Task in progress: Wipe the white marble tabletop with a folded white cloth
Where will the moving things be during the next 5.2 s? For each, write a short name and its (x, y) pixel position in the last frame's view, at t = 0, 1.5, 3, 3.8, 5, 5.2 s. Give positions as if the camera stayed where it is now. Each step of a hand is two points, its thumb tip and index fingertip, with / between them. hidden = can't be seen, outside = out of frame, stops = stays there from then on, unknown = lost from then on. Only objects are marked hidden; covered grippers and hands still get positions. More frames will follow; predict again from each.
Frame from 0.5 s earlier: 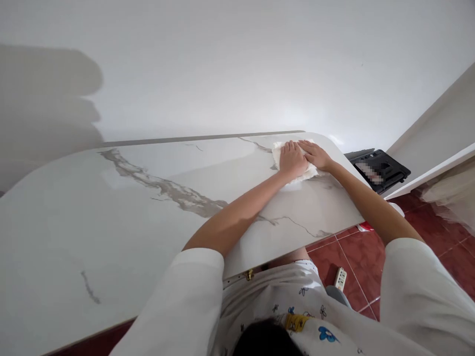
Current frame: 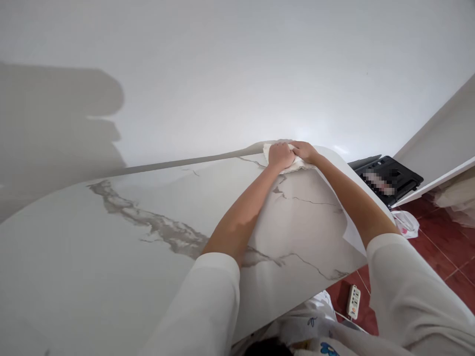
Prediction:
folded white cloth: (285, 157) (326, 215) (311, 179) (350, 202) (314, 158) (325, 168)
left hand: (289, 151)/(287, 150) (331, 203)/(323, 186) (315, 172)/(309, 159) (360, 193)/(348, 176) (322, 152)/(318, 145) (333, 163)/(327, 153)
right hand: (292, 150)/(286, 147) (331, 203)/(320, 185) (315, 172)/(308, 159) (357, 190)/(345, 176) (321, 152)/(315, 144) (332, 163)/(324, 153)

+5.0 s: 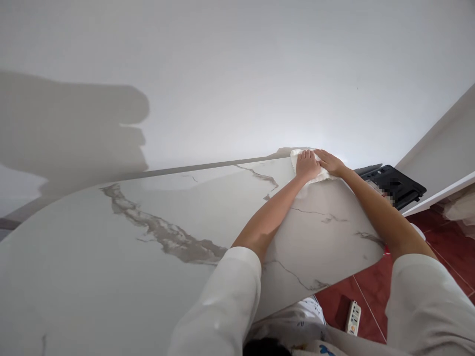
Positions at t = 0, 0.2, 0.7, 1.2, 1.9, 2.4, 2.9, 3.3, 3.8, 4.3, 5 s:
folded white cloth: (310, 166) (319, 176) (338, 241) (180, 313) outside (73, 218) (81, 202) (53, 229) outside outside (130, 200)
left hand: (316, 160)/(313, 153) (326, 171)/(321, 161) (341, 235)/(336, 212) (178, 300)/(199, 255) outside (54, 207)/(84, 189) (70, 189)/(102, 180) (39, 221)/(71, 197) outside outside/(45, 288) (114, 193)/(137, 179)
right hand: (316, 160)/(310, 152) (326, 171)/(319, 161) (342, 235)/(333, 210) (177, 306)/(196, 256) outside (58, 211)/(79, 190) (75, 191)/(98, 182) (34, 228)/(64, 198) outside outside/(19, 306) (119, 195)/(134, 179)

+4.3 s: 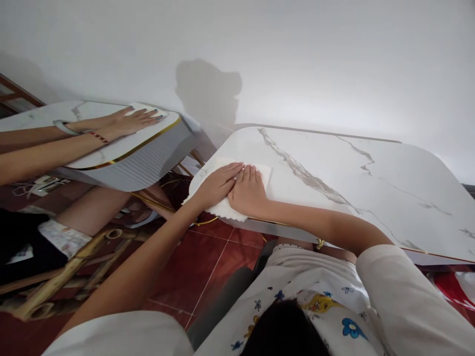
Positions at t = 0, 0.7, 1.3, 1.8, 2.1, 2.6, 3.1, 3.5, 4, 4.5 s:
folded white cloth: (236, 192) (269, 140) (270, 134) (256, 163) (240, 190) (271, 195) (287, 148) (288, 137) (287, 140) (273, 178)
left hand: (235, 179)/(246, 166) (267, 132)/(275, 128) (270, 126)/(278, 125) (253, 154)/(261, 146) (236, 180)/(247, 167) (269, 184)/(277, 171) (286, 140)/(292, 134) (287, 127)/(291, 133) (288, 132)/(293, 131) (271, 169)/(279, 159)
right hand: (230, 188)/(242, 168) (269, 134)/(273, 127) (272, 127)/(276, 125) (254, 158)/(262, 146) (236, 185)/(245, 166) (270, 191)/(274, 173) (288, 143)/(290, 134) (291, 129)/(292, 130) (290, 134)/(292, 127) (273, 175)/(278, 159)

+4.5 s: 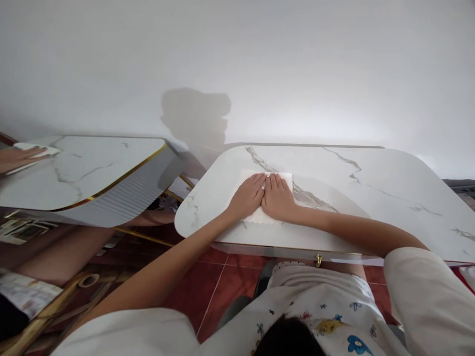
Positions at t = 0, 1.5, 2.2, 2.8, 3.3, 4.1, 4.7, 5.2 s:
folded white cloth: (264, 196) (294, 151) (294, 161) (292, 224) (312, 204) (301, 153) (301, 161) (303, 215)
left hand: (262, 187)/(269, 176) (291, 142)/(295, 146) (291, 153)/(294, 147) (289, 211)/(293, 193) (309, 193)/(312, 180) (299, 142)/(300, 149) (299, 151)/(302, 150) (302, 203)/(303, 188)
right hand: (264, 193)/(268, 176) (297, 143)/(297, 146) (296, 156)/(298, 147) (295, 216)/(296, 196) (315, 197)/(313, 182) (302, 144)/(304, 147) (303, 155)/(305, 145) (306, 208)/(308, 189)

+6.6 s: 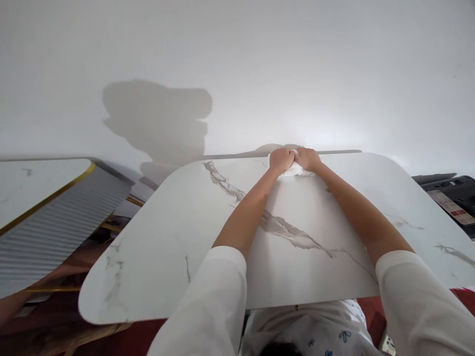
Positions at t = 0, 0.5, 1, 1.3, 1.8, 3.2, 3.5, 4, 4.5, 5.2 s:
folded white cloth: (292, 163) (292, 165) (297, 207) (300, 252) (318, 214) (304, 172) (308, 204) (334, 250) (335, 187) (318, 162)
left hand: (291, 151)/(292, 158) (291, 155)/(294, 158) (293, 199)/(294, 186) (297, 238)/(300, 214) (315, 204)/(317, 190) (303, 163)/(306, 159) (306, 195)/(310, 184) (333, 239)/(329, 212) (332, 176)/(334, 171) (320, 149)/(319, 155)
right hand: (294, 153)/(296, 156) (295, 158)/(295, 153) (298, 202)/(299, 185) (306, 245)/(305, 217) (322, 208)/(319, 190) (307, 166)/(306, 156) (311, 197)/(310, 181) (338, 244)/(330, 216) (336, 180)/(332, 168) (323, 151)/(321, 155)

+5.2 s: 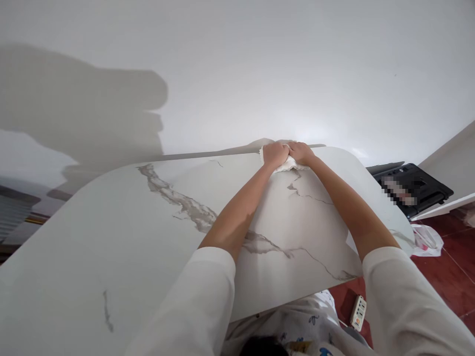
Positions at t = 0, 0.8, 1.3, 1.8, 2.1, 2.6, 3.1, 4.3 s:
folded white cloth: (284, 158) (290, 199) (312, 258) (318, 190) (298, 163) (291, 156) (298, 173) (331, 190)
left hand: (284, 145)/(284, 151) (288, 190)/(287, 176) (309, 248)/(303, 218) (315, 181)/(314, 172) (300, 154)/(302, 151) (294, 145)/(294, 148) (299, 167)/(298, 156) (336, 185)/(329, 168)
right hand: (287, 147)/(287, 150) (293, 193)/(291, 176) (314, 252)/(308, 221) (318, 184)/(314, 169) (304, 156)/(302, 147) (297, 145)/(295, 146) (302, 168)/(300, 155) (337, 185)/(330, 168)

